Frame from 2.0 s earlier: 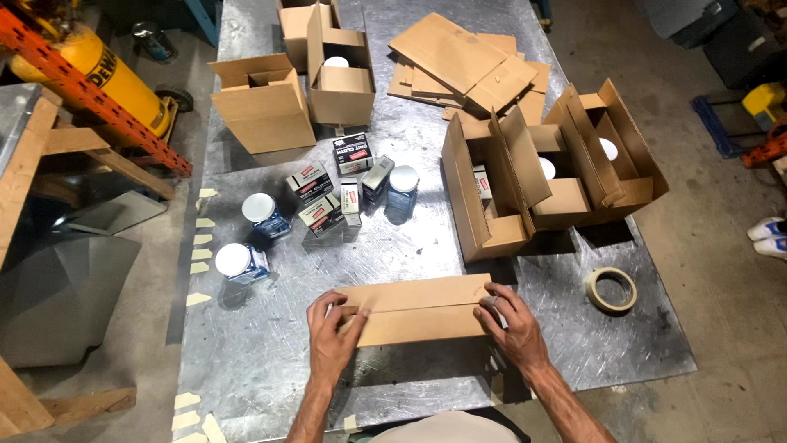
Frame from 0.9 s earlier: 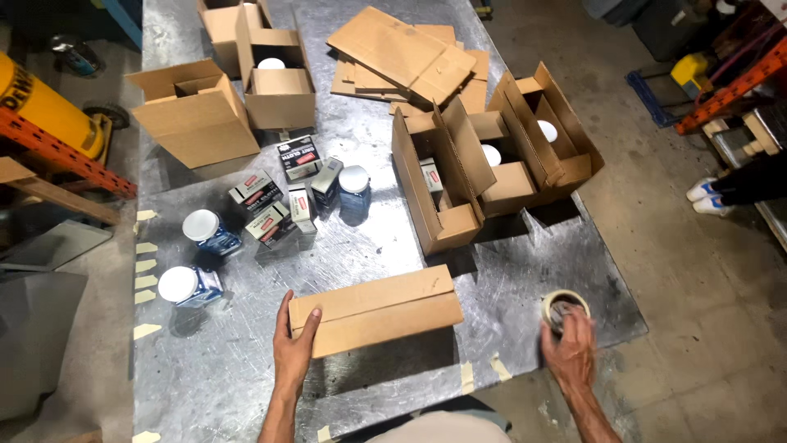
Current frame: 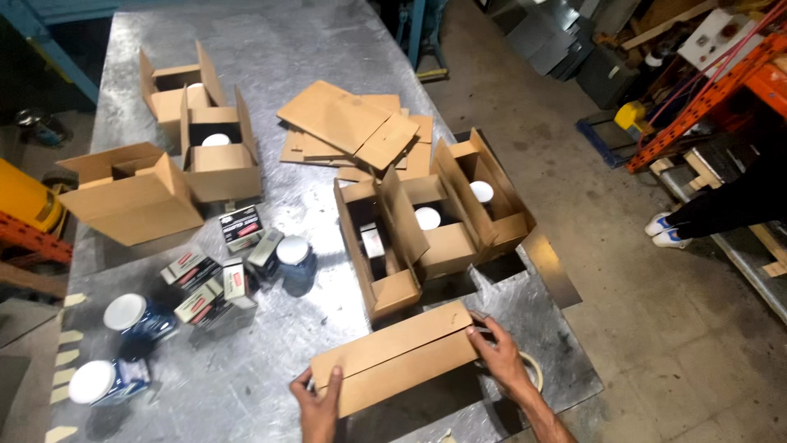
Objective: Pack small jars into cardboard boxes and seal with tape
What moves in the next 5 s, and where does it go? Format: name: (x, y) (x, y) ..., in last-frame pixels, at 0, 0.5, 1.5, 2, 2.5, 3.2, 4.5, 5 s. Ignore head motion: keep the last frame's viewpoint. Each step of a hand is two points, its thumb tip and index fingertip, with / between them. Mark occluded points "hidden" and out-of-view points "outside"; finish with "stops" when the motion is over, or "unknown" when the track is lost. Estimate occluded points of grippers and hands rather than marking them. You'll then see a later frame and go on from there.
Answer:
long cardboard box with jar inside: (393, 357) (474, 314) (501, 293) (502, 289) (499, 283) stops
cardboard box with printed stamp: (347, 123) (347, 123) (347, 123) (347, 123) (347, 123) (347, 123) (323, 87) (293, 306)
left hand: (337, 371)/(312, 373) (423, 318)/(397, 321) (448, 302)/(420, 298) (465, 321)/(417, 297) (387, 349)/(363, 338) (311, 218)/(309, 207) (291, 112)/(287, 121) (223, 311)/(214, 284)
right hand: (471, 329)/(469, 312) (549, 292)/(547, 286) (579, 282)/(575, 272) (572, 290)/(582, 282) (446, 339)/(456, 335) (409, 186)/(415, 177) (327, 175)/(338, 149) (344, 286)/(343, 260)

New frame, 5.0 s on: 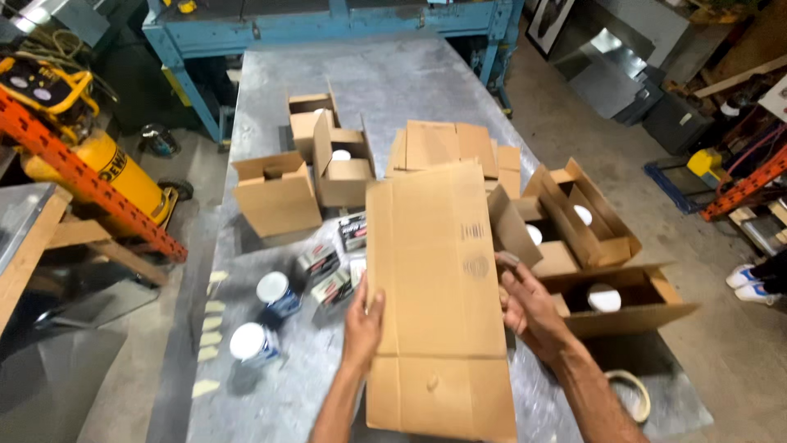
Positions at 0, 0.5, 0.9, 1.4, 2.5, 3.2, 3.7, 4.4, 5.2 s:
cardboard box with printed stamp: (437, 295) (426, 388) (420, 399) (403, 392) (390, 404) (403, 398) (395, 398) (400, 392) (397, 391)
left hand: (381, 292)/(365, 271) (402, 390)/(404, 374) (431, 405)/(408, 360) (332, 408)/(358, 366) (328, 427)/(330, 409) (345, 414)/(336, 409) (328, 419)/(325, 402) outside outside
right hand: (504, 276)/(494, 257) (450, 370)/(457, 337) (445, 369)/(442, 348) (463, 382)/(471, 351) (459, 404)/(460, 374) (449, 399)/(447, 381) (438, 378)/(439, 372) stops

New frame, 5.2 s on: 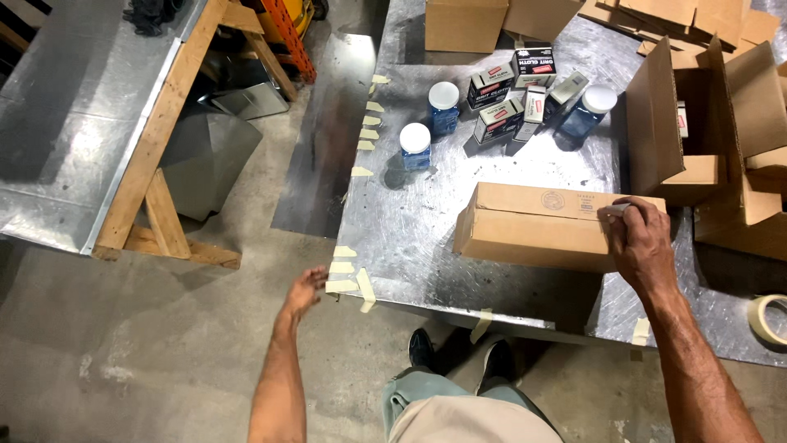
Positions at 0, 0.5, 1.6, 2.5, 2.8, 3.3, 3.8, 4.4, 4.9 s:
cardboard box with printed stamp: (553, 225) (553, 226) (557, 226) (572, 221) stops
strip of masking tape: (341, 285) (340, 287) (448, 203) (584, 213) (577, 206) (577, 211) stops
left hand: (314, 271)/(326, 269) (317, 289)/(326, 289) (419, 220)/(423, 205) (607, 212)/(596, 213) (610, 208)/(598, 210) (615, 212)/(603, 214) (624, 219)/(612, 213) (616, 220)/(606, 213) (595, 221)/(606, 206)
right hand: (617, 221)/(610, 214) (616, 219)/(607, 213) (610, 216)/(617, 213) (650, 241)/(669, 188) (650, 222)/(673, 212) (670, 222)/(691, 205) (652, 229)/(665, 225) (678, 225)/(690, 210) (597, 231)/(601, 225)

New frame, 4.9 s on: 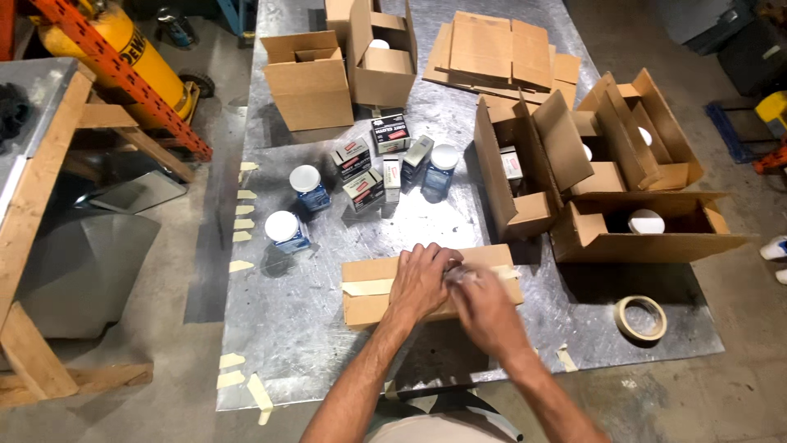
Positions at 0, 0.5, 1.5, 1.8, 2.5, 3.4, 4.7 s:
cardboard box with printed stamp: (428, 284) (434, 285) (427, 285) (428, 283) (429, 282) (420, 285) (410, 280)
left hand: (451, 277)/(456, 262) (393, 271)/(370, 249) (343, 291)/(341, 264) (360, 278)/(331, 257) (342, 285)/(332, 263) (298, 297)/(320, 280) (345, 255)/(352, 255)
right hand: (450, 291)/(452, 284) (449, 299)/(450, 282) (486, 300)/(507, 273) (484, 298)/(507, 270) (491, 302)/(507, 283) (529, 276)/(506, 263) (461, 282)/(460, 274)

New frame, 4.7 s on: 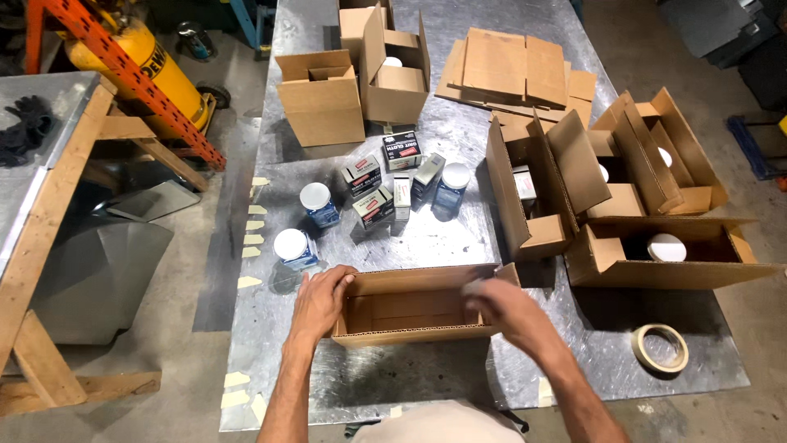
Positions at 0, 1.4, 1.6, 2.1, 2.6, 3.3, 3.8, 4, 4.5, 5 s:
blue jar with white lid: (296, 249) (298, 237) (382, 280) (416, 303) (416, 306) (416, 306) hidden hidden hidden hidden
left hand: (352, 276)/(359, 275) (316, 244)/(280, 220) (401, 298)/(379, 261) (406, 304)/(398, 271) (315, 311)/(313, 291) (348, 302)/(359, 297) (360, 315)/(361, 301) (356, 311)/(359, 300) (361, 302)/(346, 283) (357, 316)/(338, 291)
right hand: (470, 307)/(469, 298) (457, 339)/(472, 274) (457, 340)/(472, 274) (457, 337)/(471, 275) (529, 283)/(530, 270) (484, 313)/(495, 274) (481, 302)/(496, 279) (499, 284)/(493, 277) (480, 284)/(486, 296) (492, 287)/(493, 294)

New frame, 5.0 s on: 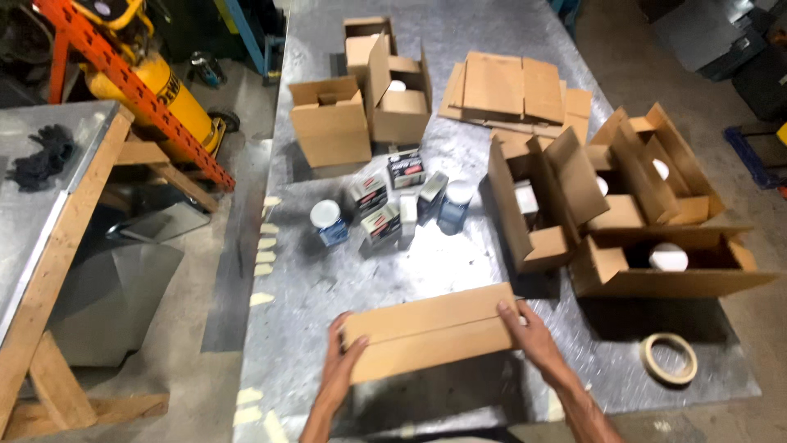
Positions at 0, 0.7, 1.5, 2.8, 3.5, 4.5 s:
cardboard box with printed stamp: (430, 332) (500, 70) (491, 129) (490, 135) (488, 151) (497, 140)
left hand: (366, 334)/(346, 310) (431, 82)/(398, 81) (440, 104)/(425, 120) (441, 111)/(426, 118) (449, 140)/(432, 136) (463, 119)/(457, 116)
right hand: (497, 303)/(498, 310) (579, 27)/(574, 47) (546, 110)/(549, 111) (538, 109)/(541, 106) (537, 138)/(539, 124) (534, 100)/(530, 102)

